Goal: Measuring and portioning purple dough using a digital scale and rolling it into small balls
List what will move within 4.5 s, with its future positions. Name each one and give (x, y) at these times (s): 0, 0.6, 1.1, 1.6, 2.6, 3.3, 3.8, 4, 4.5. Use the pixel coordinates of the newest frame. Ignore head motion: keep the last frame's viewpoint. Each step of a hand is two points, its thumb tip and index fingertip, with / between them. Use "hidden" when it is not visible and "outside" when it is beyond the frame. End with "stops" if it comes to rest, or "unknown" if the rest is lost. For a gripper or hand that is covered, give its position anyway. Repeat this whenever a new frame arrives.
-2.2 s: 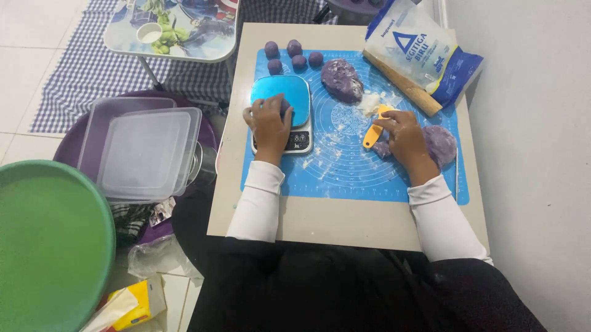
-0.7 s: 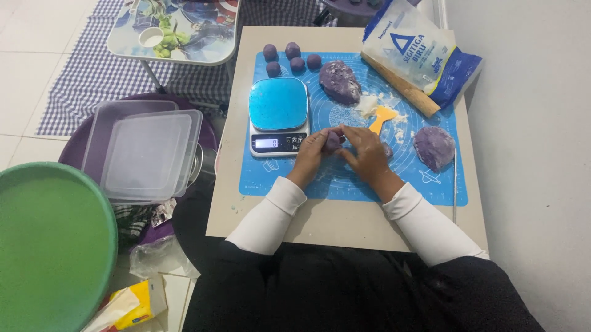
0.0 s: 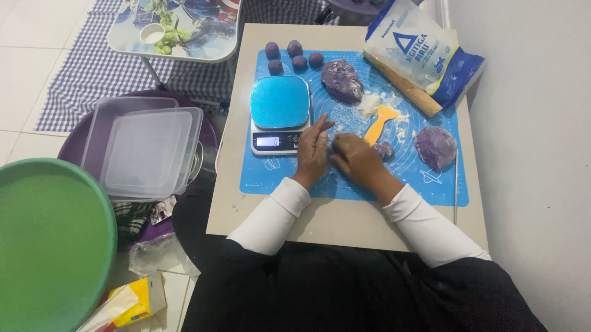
small purple dough portion: (336, 146) hidden hidden hidden hidden (341, 130) (334, 135) stops
left hand: (320, 134)/(326, 112) (313, 131)/(319, 111) (315, 131)/(320, 113) (315, 131)/(321, 113) (314, 132)/(320, 114) (322, 132)/(326, 117) (329, 133)/(338, 127) (326, 132)/(331, 126) (329, 137)/(331, 129)
right hand: (330, 153)/(332, 144) (341, 148)/(336, 140) (333, 139)/(332, 127) (337, 127)/(339, 117) (320, 147)/(319, 143) (338, 129)/(338, 127) (341, 139)/(333, 121) (329, 141)/(329, 121) (333, 139)/(330, 119)

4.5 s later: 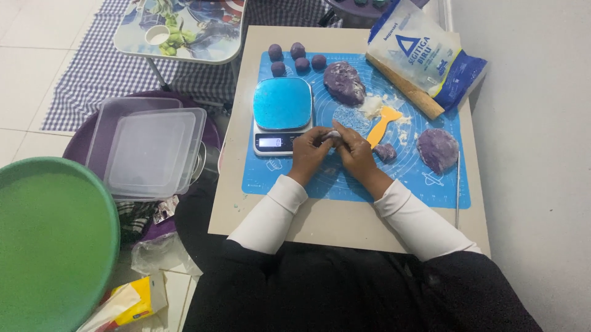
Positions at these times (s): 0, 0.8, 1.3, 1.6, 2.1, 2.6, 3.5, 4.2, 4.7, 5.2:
small purple dough portion: (332, 136) (344, 133) (328, 138) (335, 137) (329, 137) (343, 137) (332, 139) (331, 138) (341, 132) (332, 137)
left hand: (332, 138)/(334, 131) (331, 148)/(344, 126) (328, 135)/(331, 130) (334, 139)/(339, 126) (326, 130)/(332, 128) (335, 139)/(344, 126) (329, 137)/(321, 113) (333, 135)/(335, 126) (335, 140)/(340, 123) (335, 137)/(335, 126)
right hand: (335, 141)/(332, 121) (341, 136)/(341, 119) (330, 148)/(330, 123) (335, 142)/(335, 127) (332, 140)/(332, 134) (331, 141)/(344, 130) (331, 140)/(331, 142) (328, 146)/(332, 129) (341, 132)/(340, 123) (334, 140)/(334, 127)

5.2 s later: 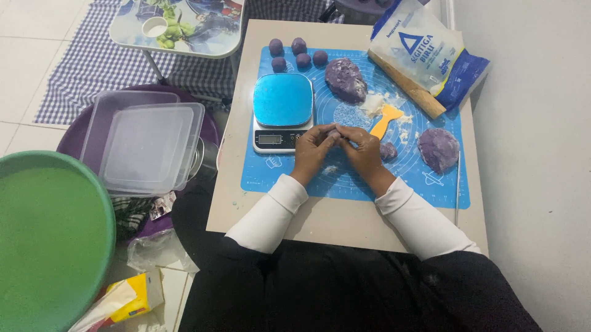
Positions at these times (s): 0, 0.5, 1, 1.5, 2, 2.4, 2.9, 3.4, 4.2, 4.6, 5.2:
small purple dough portion: (333, 135) (335, 134) (337, 134) (335, 136) (329, 133) (334, 139) (321, 132) (349, 129) hidden hidden hidden
left hand: (337, 135)/(336, 124) (339, 134)/(339, 125) (334, 133)/(339, 123) (339, 137)/(334, 121) (327, 135)/(336, 129) (329, 143)/(345, 129) (323, 131)/(328, 118) (336, 137)/(341, 122) stops
right hand: (336, 138)/(336, 124) (343, 132)/(335, 123) (336, 135)/(338, 134) (340, 132)/(339, 131) (340, 136)/(336, 127) (335, 141)/(341, 130) (332, 141)/(328, 131) (343, 132)/(349, 120) (354, 123)/(353, 120) (406, 112)/(405, 108) (398, 141)/(396, 141)

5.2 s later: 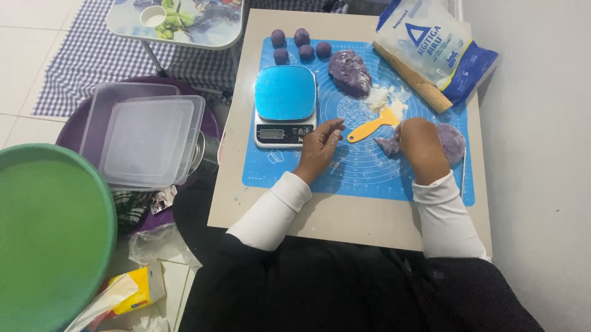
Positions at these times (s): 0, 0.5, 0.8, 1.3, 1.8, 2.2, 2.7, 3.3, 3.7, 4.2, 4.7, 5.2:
small purple dough portion: hidden (362, 128) (341, 136) (343, 129) (347, 131) (342, 131) (348, 133) (347, 131) (340, 132) (344, 136) (336, 133) (329, 136)
left hand: (336, 131)/(343, 120) (354, 141)/(350, 123) (343, 133)/(341, 128) (339, 132)/(341, 116) (345, 135)/(344, 121) (341, 133)/(347, 128) (344, 142)/(348, 117) (347, 137)/(350, 117) (338, 129)/(343, 121) (334, 135)/(349, 119) (336, 131)/(345, 125) (332, 135)/(340, 132)
right hand: (402, 136)/(400, 136) (367, 118)/(362, 122) (359, 129)/(351, 129) (342, 137)/(344, 119) (353, 128)/(350, 122) (349, 137)/(343, 123) (349, 129)/(349, 124) (344, 132)/(347, 124) (347, 132)/(341, 126) (342, 137)/(349, 135) (353, 126)/(350, 129) (407, 138)/(395, 118)

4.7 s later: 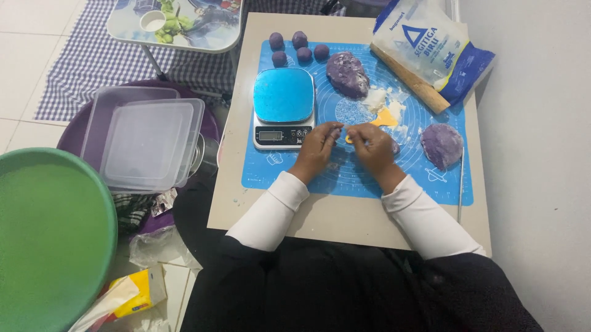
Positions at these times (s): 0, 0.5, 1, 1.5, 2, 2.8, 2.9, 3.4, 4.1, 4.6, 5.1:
small purple dough portion: (334, 134) (327, 136) (327, 134) (331, 136) (332, 135) (334, 139) (336, 143) (348, 131) (349, 134) (350, 135) (347, 140)
left hand: (334, 132)/(343, 126) (331, 136)/(339, 133) (334, 128)/(338, 132) (328, 132)/(341, 127) (328, 127)/(339, 120) (332, 130)/(323, 108) (336, 131)/(329, 107) (341, 134)/(347, 120) (342, 132)/(348, 129) (345, 138)/(345, 138) (346, 140)/(343, 142)
right hand: (351, 127)/(348, 130) (406, 138)/(393, 119) (391, 119)/(391, 116) (392, 127)/(370, 110) (388, 114)/(385, 117) (335, 139)/(332, 137) (343, 135)/(339, 136) (347, 132)/(343, 123) (343, 137)/(345, 122) (366, 135)/(353, 118) (340, 138)/(340, 126)

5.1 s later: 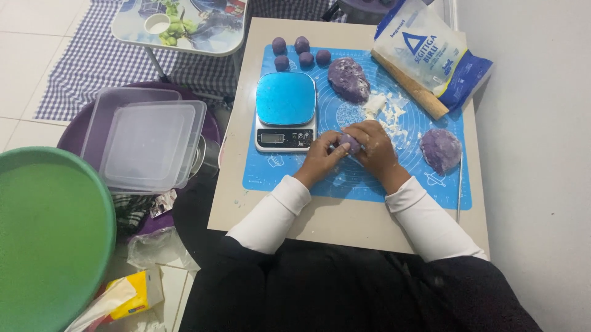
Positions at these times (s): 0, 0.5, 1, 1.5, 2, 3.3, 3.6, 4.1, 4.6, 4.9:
small purple dough portion: (348, 144) (354, 140) (344, 141) (356, 140) (335, 136) (350, 139) (333, 136) (341, 145) (343, 142) (348, 143)
left hand: (348, 143)/(345, 146) (349, 144)/(354, 127) (340, 141)/(345, 134) (352, 148)/(358, 139) (338, 134)/(342, 128) (350, 147)/(351, 125) (331, 139)/(341, 121) (346, 148)/(350, 130) (341, 143)/(345, 120) (350, 147)/(348, 122)
right hand: (342, 141)/(342, 130) (355, 147)/(352, 111) (339, 159)/(340, 122) (354, 135)/(351, 134) (341, 145)/(340, 118) (348, 137)/(349, 133) (341, 141)/(334, 132) (336, 149)/(344, 133) (334, 149)/(338, 133) (342, 140)/(346, 137)

